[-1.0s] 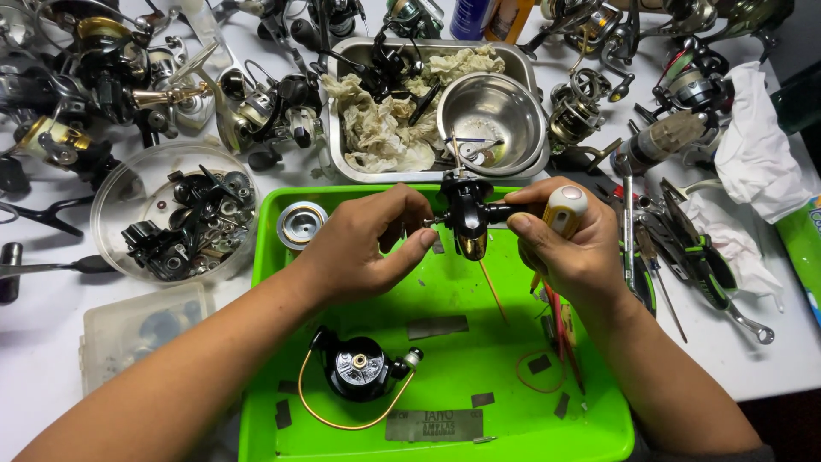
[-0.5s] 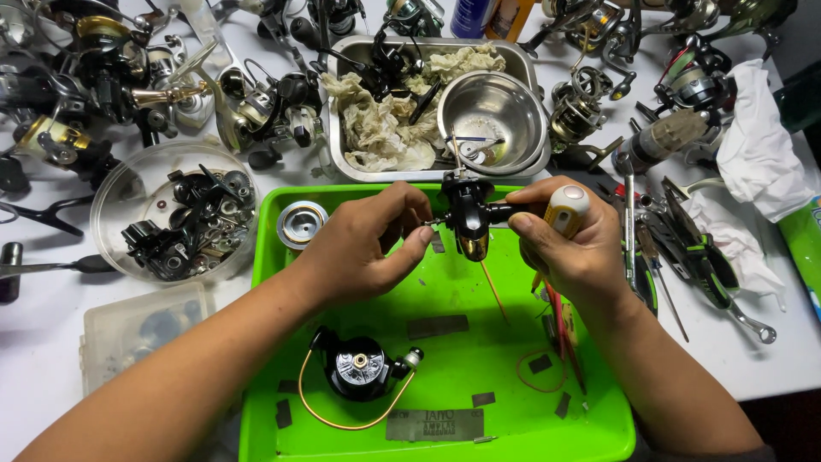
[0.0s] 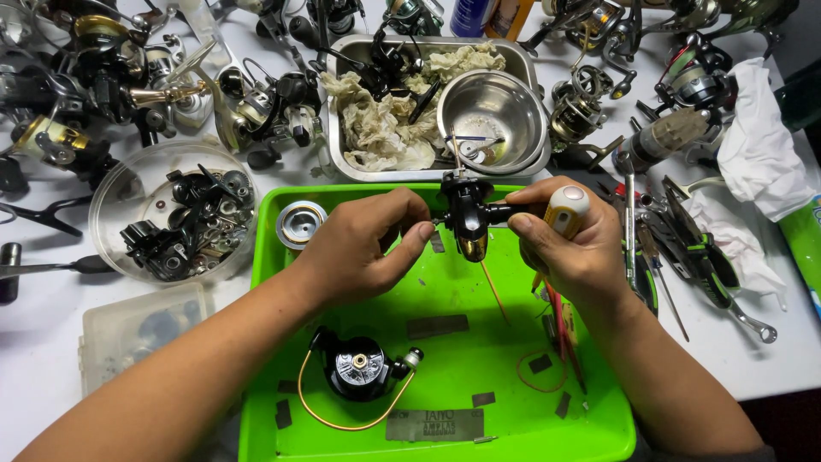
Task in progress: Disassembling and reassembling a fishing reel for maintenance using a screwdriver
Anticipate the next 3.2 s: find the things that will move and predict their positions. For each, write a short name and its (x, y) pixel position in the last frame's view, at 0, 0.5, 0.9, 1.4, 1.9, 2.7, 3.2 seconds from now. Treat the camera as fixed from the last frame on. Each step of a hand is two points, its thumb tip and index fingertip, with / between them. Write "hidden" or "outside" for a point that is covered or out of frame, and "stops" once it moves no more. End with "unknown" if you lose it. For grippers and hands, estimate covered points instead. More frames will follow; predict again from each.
black fishing reel body: (467, 216) (468, 216) (470, 211) (471, 210) (440, 245) (432, 245) (422, 223)
black reel crank handle with metal shaft: (502, 212) (501, 212) (503, 210) (504, 209) (483, 245) (529, 216) (532, 217)
yellow and white screwdriver: (561, 218) (561, 217) (564, 215) (565, 216) (535, 255) (596, 215) (592, 208)
left hand: (426, 227)/(428, 223) (427, 226)/(426, 222) (421, 222)/(415, 240) (431, 270)/(405, 256) (456, 249)/(462, 214) (446, 272)/(469, 224) (451, 271)/(454, 173)
right hand: (517, 219)/(514, 202) (520, 213)/(517, 197) (521, 212)/(518, 194) (521, 213)/(517, 196) (479, 251)/(482, 230) (550, 213)/(538, 197) (555, 208)/(539, 200)

